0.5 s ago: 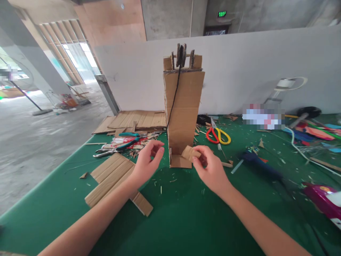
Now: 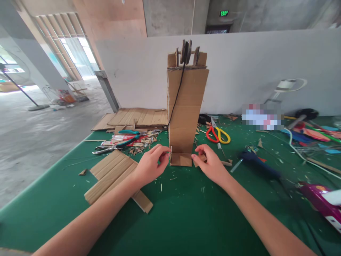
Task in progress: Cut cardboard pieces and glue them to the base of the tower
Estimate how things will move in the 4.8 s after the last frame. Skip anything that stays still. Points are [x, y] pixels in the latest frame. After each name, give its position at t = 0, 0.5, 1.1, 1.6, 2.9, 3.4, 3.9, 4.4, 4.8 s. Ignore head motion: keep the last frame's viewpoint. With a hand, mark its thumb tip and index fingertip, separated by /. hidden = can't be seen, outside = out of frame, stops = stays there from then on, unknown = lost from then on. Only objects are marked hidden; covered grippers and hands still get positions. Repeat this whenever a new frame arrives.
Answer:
small square cardboard piece: [198, 159] [192, 155] [192, 152] [193, 152] [193, 154] [191, 153] [177, 144] [171, 144] [173, 144]
blue hot glue gun: [257, 162] [257, 162] [257, 162] [257, 162] [257, 162] [257, 162] [255, 153] [253, 145] [235, 142]
left hand: [167, 155]/[170, 153] [179, 171]/[190, 161] [191, 172]/[194, 157] [192, 176]/[196, 155] [196, 183]/[193, 178] [191, 172]/[192, 163] [177, 149]/[178, 145] [171, 148]/[168, 147] [170, 148]/[169, 148]
right hand: [194, 155]/[195, 153] [192, 154]/[193, 146] [195, 152]/[192, 148] [196, 152]/[194, 148] [195, 152]/[193, 149] [197, 159]/[191, 152] [235, 151]/[233, 144] [246, 149]/[257, 149] [227, 147]/[231, 149]

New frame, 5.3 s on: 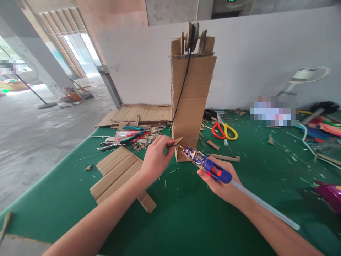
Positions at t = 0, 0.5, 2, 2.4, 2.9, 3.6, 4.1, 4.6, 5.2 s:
right hand: [197, 171]/[207, 176] [197, 171]/[208, 176] [201, 166]/[212, 173] [198, 170]/[210, 176] [199, 169]/[208, 174] [199, 170]/[209, 175] [200, 168]/[210, 173] [202, 166]/[215, 174] [201, 169]/[209, 175]

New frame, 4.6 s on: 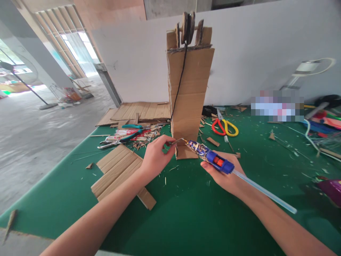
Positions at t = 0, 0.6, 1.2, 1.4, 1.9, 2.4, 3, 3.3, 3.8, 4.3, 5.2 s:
right hand: [201, 162]/[215, 170] [200, 166]/[208, 171] [198, 167]/[208, 172] [198, 166]/[207, 170] [200, 162]/[211, 169] [201, 160]/[211, 167] [199, 165]/[210, 171] [199, 167]/[209, 172] [199, 166]/[210, 172] [200, 162]/[213, 169] [199, 165]/[210, 170]

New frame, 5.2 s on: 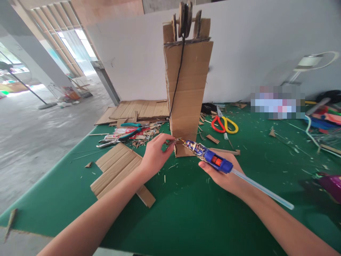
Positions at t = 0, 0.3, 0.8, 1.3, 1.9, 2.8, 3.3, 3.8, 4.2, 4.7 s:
small square cardboard piece: [176, 139] [176, 139] [176, 139] [177, 138] [176, 140] [180, 142] [200, 137] [201, 145] stops
blue hot glue gun: [212, 157] [212, 157] [212, 158] [236, 131] [262, 133] [267, 141] stops
left hand: [171, 143]/[175, 141] [171, 143]/[174, 140] [172, 143]/[175, 140] [172, 142]/[173, 140] [175, 145]/[167, 133] [181, 147]/[177, 148] [185, 147]/[179, 145] [175, 125]/[161, 102] [181, 127]/[177, 117] [181, 128]/[177, 121]
right hand: [198, 163]/[209, 168] [199, 164]/[210, 169] [198, 164]/[210, 169] [228, 136]/[235, 134] [262, 141]/[269, 137] [182, 156]/[186, 152] [203, 143]/[205, 145] [202, 149]/[205, 155] [203, 149]/[205, 154] [202, 148]/[204, 152]

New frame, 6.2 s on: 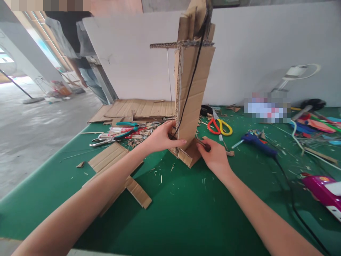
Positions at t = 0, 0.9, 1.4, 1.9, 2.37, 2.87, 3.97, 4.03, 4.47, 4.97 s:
small square cardboard piece: [201, 144] [201, 145] [202, 143] [200, 144] [200, 144] [200, 144] [202, 144] [202, 144] [200, 145] [200, 136]
cardboard tower with pulley: [191, 95] [190, 94] [190, 94] [189, 93] [189, 93] [189, 92] [189, 94] [189, 93] [188, 93] [171, 97]
right hand: [199, 144]/[199, 147] [198, 144]/[198, 147] [200, 147]/[201, 141] [162, 149]/[155, 150] [161, 151]/[152, 150] [163, 149]/[155, 149] [201, 146]/[206, 154] [201, 146]/[206, 154] [201, 160]/[206, 157] [206, 148]/[202, 127]

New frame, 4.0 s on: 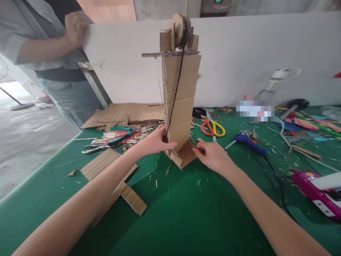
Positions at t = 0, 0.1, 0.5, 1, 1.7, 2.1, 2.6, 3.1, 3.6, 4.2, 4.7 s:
small square cardboard piece: [195, 146] [195, 146] [193, 147] [193, 139] [194, 144] stops
cardboard tower with pulley: [180, 98] [180, 98] [178, 98] [161, 102] [167, 98] [168, 97] [169, 98] [169, 97] stops
left hand: [176, 144]/[176, 130] [176, 144]/[176, 130] [176, 143]/[175, 129] [172, 131]/[168, 128] [174, 136]/[171, 130] [174, 137]/[171, 130] [175, 137]/[172, 129] [177, 138]/[174, 129] stops
right hand: [194, 148]/[200, 156] [194, 148]/[199, 156] [195, 163]/[199, 159] [199, 150]/[194, 130] [204, 150]/[192, 138] stops

